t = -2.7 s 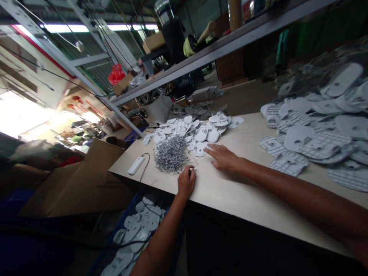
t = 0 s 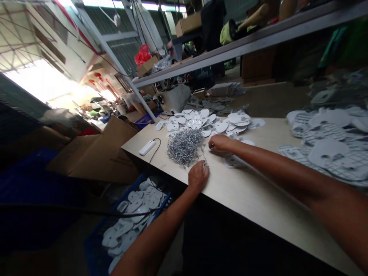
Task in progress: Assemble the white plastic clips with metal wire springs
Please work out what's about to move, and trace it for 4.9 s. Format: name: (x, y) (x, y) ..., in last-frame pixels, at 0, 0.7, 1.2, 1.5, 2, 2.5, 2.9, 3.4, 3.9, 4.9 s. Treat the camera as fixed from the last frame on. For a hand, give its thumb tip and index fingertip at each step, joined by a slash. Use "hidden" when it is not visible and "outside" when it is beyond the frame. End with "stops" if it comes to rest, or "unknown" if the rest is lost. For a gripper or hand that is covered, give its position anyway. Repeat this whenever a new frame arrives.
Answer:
white plastic clip half with ridged end: hidden (226, 156) (231, 163) (233, 179) (227, 197) (226, 217) (221, 223) (224, 219) (220, 193) (215, 178)
white plastic clip half with grid ribs: (309, 177) (309, 177) (309, 177) (309, 177) (309, 177) (302, 184) (297, 184) (294, 184) (293, 188) (266, 182)
left hand: (206, 168)/(206, 162) (207, 166)/(205, 160) (203, 166)/(202, 160) (212, 178)/(212, 170) (218, 180)/(227, 178) (222, 196)/(231, 195) (218, 199)/(229, 198) (216, 191)/(231, 195) (213, 172)/(226, 175) (206, 159)/(220, 161)
right hand: (215, 146)/(210, 147) (227, 150)/(229, 143) (235, 170)/(234, 164) (232, 177)/(233, 170) (246, 194)/(243, 181) (322, 194)/(311, 189) (313, 197)/(300, 172) (307, 200)/(293, 176) (297, 193)/(292, 182) (258, 190)/(262, 167)

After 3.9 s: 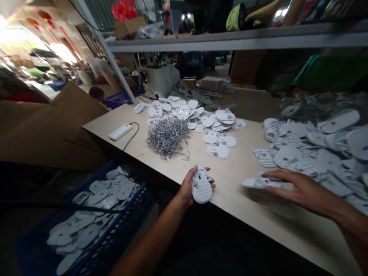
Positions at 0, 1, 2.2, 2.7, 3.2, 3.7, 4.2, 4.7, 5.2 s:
white plastic clip half with ridged end: (201, 186) (198, 171) (202, 173) (207, 173) (207, 172) (207, 171) (199, 169) (199, 168) (198, 164)
white plastic clip half with grid ribs: (262, 183) (239, 176) (220, 167) (220, 170) (219, 171) (220, 171) (208, 168) (215, 163) (216, 167)
left hand: (197, 166)/(209, 169) (192, 153)/(205, 155) (199, 160)/(207, 158) (202, 159)/(211, 157) (202, 156)/(212, 155) (202, 157)/(211, 155) (195, 155)/(204, 153) (194, 152)/(203, 151) (193, 150)/(202, 149)
right hand: (266, 188)/(262, 178) (233, 184)/(239, 164) (212, 179)/(217, 158) (212, 186)/(220, 158) (213, 187)/(219, 157) (214, 188)/(220, 156) (204, 183)/(208, 152) (207, 180)/(210, 152) (207, 183)/(213, 153)

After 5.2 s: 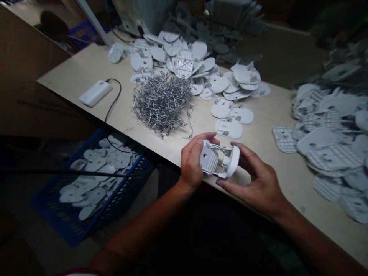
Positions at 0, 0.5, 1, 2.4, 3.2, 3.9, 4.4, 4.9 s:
white plastic clip half with ridged end: (209, 158) (211, 162) (213, 163) (205, 159) (194, 169) (201, 170) (216, 168) (223, 150)
white plastic clip half with grid ribs: (232, 162) (233, 165) (230, 167) (219, 158) (199, 159) (205, 163) (219, 160) (224, 139)
metal wire spring: hidden hidden hidden hidden hidden (185, 125) (232, 132) (246, 159)
white plastic clip half with ridged end: (228, 129) (228, 129) (228, 129) (228, 129) (255, 122) stops
left hand: (203, 138)/(215, 135) (209, 144)/(221, 137) (211, 146)/(222, 140) (209, 150)/(207, 136) (188, 158)/(189, 143) (195, 170)/(197, 148) (216, 172)/(219, 151) (221, 165)/(218, 154)
right hand: (218, 182)/(232, 143) (219, 186)/(234, 144) (216, 184)/(231, 145) (214, 176)/(219, 142) (238, 132)/(235, 125) (188, 125)/(183, 125) (234, 129)/(237, 127) (248, 163)/(247, 160)

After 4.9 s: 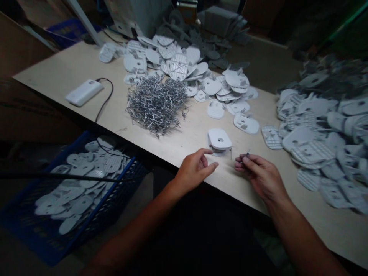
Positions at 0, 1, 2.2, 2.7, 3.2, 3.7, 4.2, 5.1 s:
white plastic clip half with ridged end: (219, 147) (219, 147) (219, 147) (219, 147) (220, 165) (223, 167) (221, 165) (207, 167)
white plastic clip half with grid ribs: (220, 138) (220, 138) (220, 138) (220, 138) (222, 153) (223, 155) (221, 154) (211, 154)
metal wire spring: (240, 155) (218, 159) (217, 157) (217, 158) (219, 169) (221, 170) hidden hidden
left hand: (218, 162)/(214, 152) (212, 161)/(213, 164) (213, 160)/(212, 152) (212, 156)/(211, 150) (214, 172)/(209, 158) (213, 168)/(220, 155) (211, 162)/(218, 154) (205, 160)/(209, 156)
right hand: (242, 159)/(241, 157) (223, 161)/(223, 158) (222, 158)/(224, 158) (221, 154)/(227, 153) (226, 171)/(230, 169) (230, 169)/(232, 162) (229, 165)/(227, 153) (224, 159)/(223, 152)

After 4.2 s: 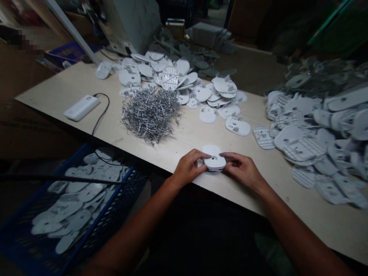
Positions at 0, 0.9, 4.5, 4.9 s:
white plastic clip half with ridged end: (213, 168) (198, 170) hidden hidden
white plastic clip half with grid ribs: (214, 157) (202, 158) hidden hidden
left hand: (205, 166)/(211, 157) (196, 164)/(202, 161) (166, 134)/(170, 130) (148, 138)/(153, 133)
right hand: (223, 168)/(220, 156) (214, 162)/(213, 155) (245, 202)/(247, 183) (244, 202)/(247, 181)

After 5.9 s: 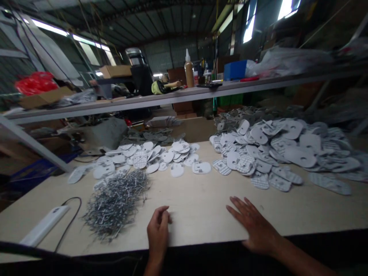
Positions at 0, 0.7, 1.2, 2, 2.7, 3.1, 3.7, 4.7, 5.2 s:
white plastic clip half with ridged end: (201, 168) (201, 168) (201, 168) (201, 168) (202, 168) (198, 188) (194, 212) outside outside
white plastic clip half with grid ribs: (222, 167) (222, 167) (222, 167) (222, 167) (222, 167) (222, 167) (222, 167) (219, 173) (216, 184)
left hand: (168, 210)/(168, 208) (171, 217)/(171, 215) (170, 219)/(171, 213) (168, 219)/(169, 211) (166, 219)/(167, 212) (166, 218)/(168, 214) (181, 224)/(175, 212) (180, 264)/(196, 251) (180, 266)/(195, 251)
right hand: (249, 237)/(227, 208) (245, 174)/(240, 158) (250, 170)/(247, 163) (248, 173)/(247, 163) (200, 180)/(195, 171) (200, 196)/(192, 195) (190, 207)/(189, 202) (220, 179)/(216, 176) (219, 181)/(215, 175)

